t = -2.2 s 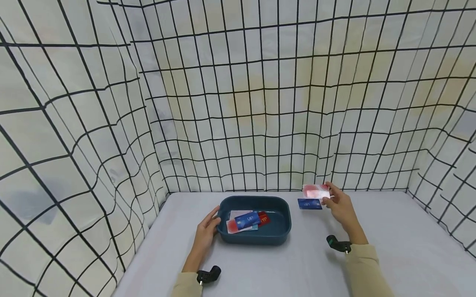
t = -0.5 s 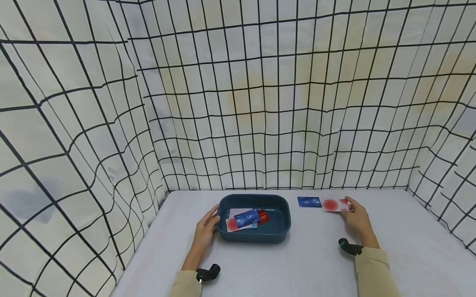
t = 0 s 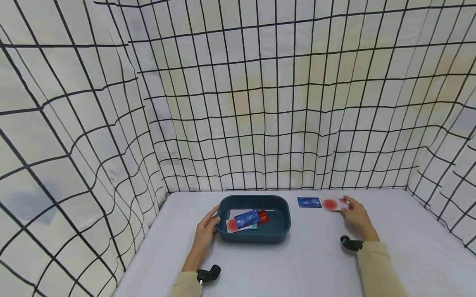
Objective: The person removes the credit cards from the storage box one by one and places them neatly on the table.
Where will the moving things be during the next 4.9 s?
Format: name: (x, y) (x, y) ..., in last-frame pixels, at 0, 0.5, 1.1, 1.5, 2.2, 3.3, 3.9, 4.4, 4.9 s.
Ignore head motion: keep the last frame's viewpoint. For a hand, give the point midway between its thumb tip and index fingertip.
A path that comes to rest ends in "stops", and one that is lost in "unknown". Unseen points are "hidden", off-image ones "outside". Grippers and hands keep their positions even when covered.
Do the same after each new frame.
right hand: (334, 202) (332, 199) (330, 199) (330, 199) (330, 200) (330, 201) (330, 201) (332, 199) (331, 192)

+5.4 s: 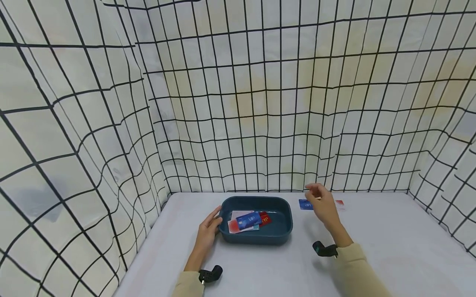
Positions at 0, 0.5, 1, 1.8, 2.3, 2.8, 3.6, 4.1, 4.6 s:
right hand: (296, 189) (266, 201) (249, 208) (241, 214) stops

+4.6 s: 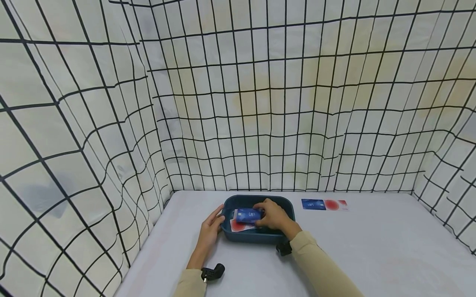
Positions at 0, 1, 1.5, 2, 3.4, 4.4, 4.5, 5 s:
blue VIP card: (248, 215) (248, 211) (248, 210) (248, 208) (266, 205) (288, 206) (291, 204) (300, 199)
right hand: (245, 216) (244, 209) (244, 207) (244, 204) (263, 200) (286, 202) (288, 201) (297, 198)

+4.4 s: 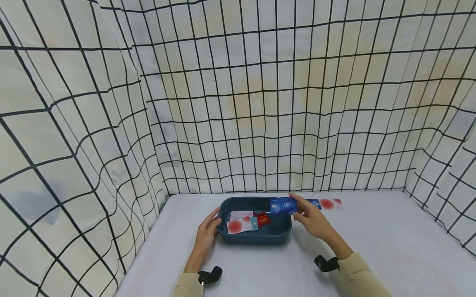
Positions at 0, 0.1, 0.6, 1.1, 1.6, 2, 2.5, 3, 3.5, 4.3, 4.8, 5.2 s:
blue VIP card: (283, 206) (286, 204) (295, 199) (301, 200) (304, 201) (307, 203) (311, 207) (313, 212) stops
right hand: (281, 203) (283, 202) (293, 198) (298, 197) (300, 199) (303, 200) (306, 206) (309, 211) (310, 213) stops

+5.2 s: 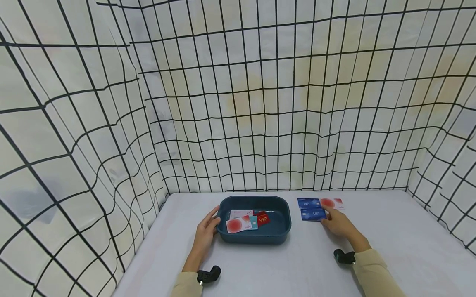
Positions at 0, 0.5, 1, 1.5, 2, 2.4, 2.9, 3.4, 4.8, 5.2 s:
right hand: (313, 213) (313, 215) (313, 215) (313, 214) (313, 214) (313, 214) (313, 214) (313, 211) (258, 213) (242, 214)

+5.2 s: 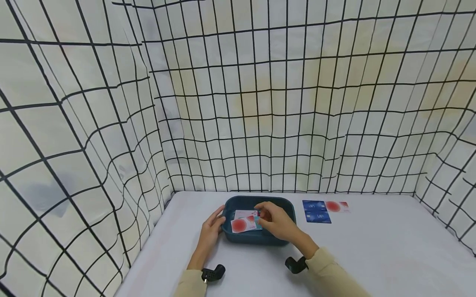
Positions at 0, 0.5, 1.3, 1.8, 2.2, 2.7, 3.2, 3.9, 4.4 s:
right hand: (247, 214) (237, 215) (240, 222) (242, 222) (242, 222) (242, 221) (241, 219) (240, 215) (241, 211)

